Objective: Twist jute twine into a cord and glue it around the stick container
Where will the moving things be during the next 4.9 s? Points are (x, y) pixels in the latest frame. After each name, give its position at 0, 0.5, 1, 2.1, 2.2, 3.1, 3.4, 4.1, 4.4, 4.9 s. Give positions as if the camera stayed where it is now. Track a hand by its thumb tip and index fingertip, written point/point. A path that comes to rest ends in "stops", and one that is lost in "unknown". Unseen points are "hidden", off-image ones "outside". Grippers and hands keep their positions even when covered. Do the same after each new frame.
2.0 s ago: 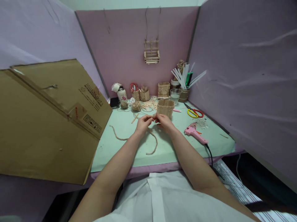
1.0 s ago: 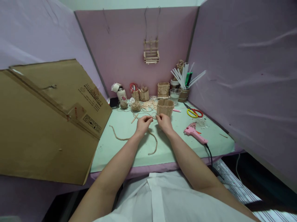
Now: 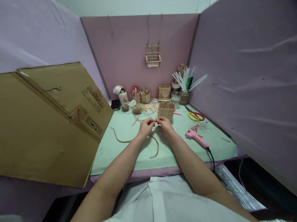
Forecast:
jute twine length: (151, 135) (151, 136) (150, 135) (150, 136) (150, 135) (150, 134) (151, 130) (156, 128) (157, 127) (152, 127)
right hand: (155, 118)/(156, 121) (154, 119)/(154, 120) (155, 118)/(155, 120) (153, 118)/(153, 120) (153, 119)/(154, 121) (155, 119)/(154, 121) (153, 120)/(153, 122) (161, 115)/(161, 118) (161, 114)/(161, 116) (163, 110)/(159, 117)

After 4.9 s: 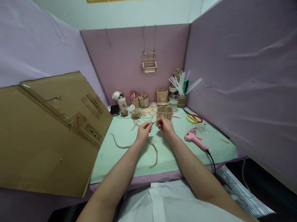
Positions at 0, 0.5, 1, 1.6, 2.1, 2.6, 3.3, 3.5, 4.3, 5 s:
jute twine length: (150, 131) (151, 129) (143, 125) (132, 136) (123, 138) (127, 133) (132, 135) (132, 136) (131, 130) (133, 130)
left hand: (153, 123)/(154, 123) (151, 125)/(154, 123) (142, 129)/(142, 131) (113, 118)/(115, 121) (112, 119)/(114, 121) (121, 121)/(119, 121) (123, 122)/(121, 122) (125, 123)/(122, 122) (131, 124)/(130, 122) (133, 126)/(131, 121)
right hand: (161, 113)/(158, 120) (154, 123)/(150, 119) (166, 115)/(164, 116) (153, 125)/(151, 125) (122, 131)/(123, 133) (127, 124)/(128, 125) (132, 128)/(132, 129) (130, 129)/(131, 129) (132, 125)/(133, 126) (133, 126)/(134, 128)

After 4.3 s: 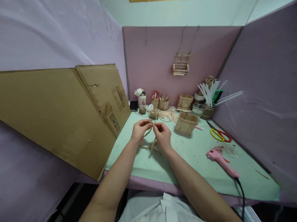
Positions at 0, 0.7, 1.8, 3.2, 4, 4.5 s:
jute twine length: (151, 129) (153, 130) (166, 102) (161, 131) (163, 124) (163, 124)
left hand: (153, 124)/(151, 121) (154, 125)/(152, 120) (160, 85)/(154, 83) (169, 128)/(168, 129) (166, 124)/(162, 127) (166, 123)/(163, 126)
right hand: (153, 125)/(153, 126) (154, 126)/(154, 128) (167, 107)/(164, 111) (165, 130)/(165, 135) (176, 121)/(177, 120) (165, 124)/(164, 125)

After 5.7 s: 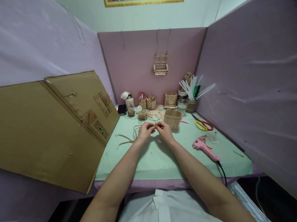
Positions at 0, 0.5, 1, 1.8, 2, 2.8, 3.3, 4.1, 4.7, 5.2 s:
jute twine length: (138, 128) (147, 126) (139, 130) (148, 145) (148, 146) (159, 131) (161, 130) (158, 127) stops
jute twine strand: hidden hidden hidden (131, 134) (129, 137) (131, 140) stops
left hand: (155, 127)/(154, 126) (151, 121)/(149, 122) (159, 123)/(158, 124) (128, 123)/(130, 121) (127, 122)/(124, 118) (163, 131)/(163, 132) (162, 130)/(165, 132) (157, 127)/(160, 126) (158, 128)/(159, 127) (159, 129)/(161, 129)
right hand: (155, 125)/(155, 127) (156, 128)/(155, 129) (158, 125)/(155, 126) (160, 125)/(159, 128) (159, 125)/(157, 128) (160, 122)/(160, 130) (163, 122)/(162, 126) (163, 125)/(161, 121) (160, 125)/(160, 127) (160, 125)/(161, 126)

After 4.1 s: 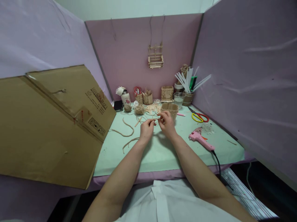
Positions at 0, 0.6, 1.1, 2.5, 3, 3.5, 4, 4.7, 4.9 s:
jute twine length: (155, 121) (155, 122) (156, 123) (155, 121) (155, 122) (155, 120) (152, 128) (154, 124) (155, 121)
right hand: (159, 119)/(157, 115) (156, 119)/(156, 121) stops

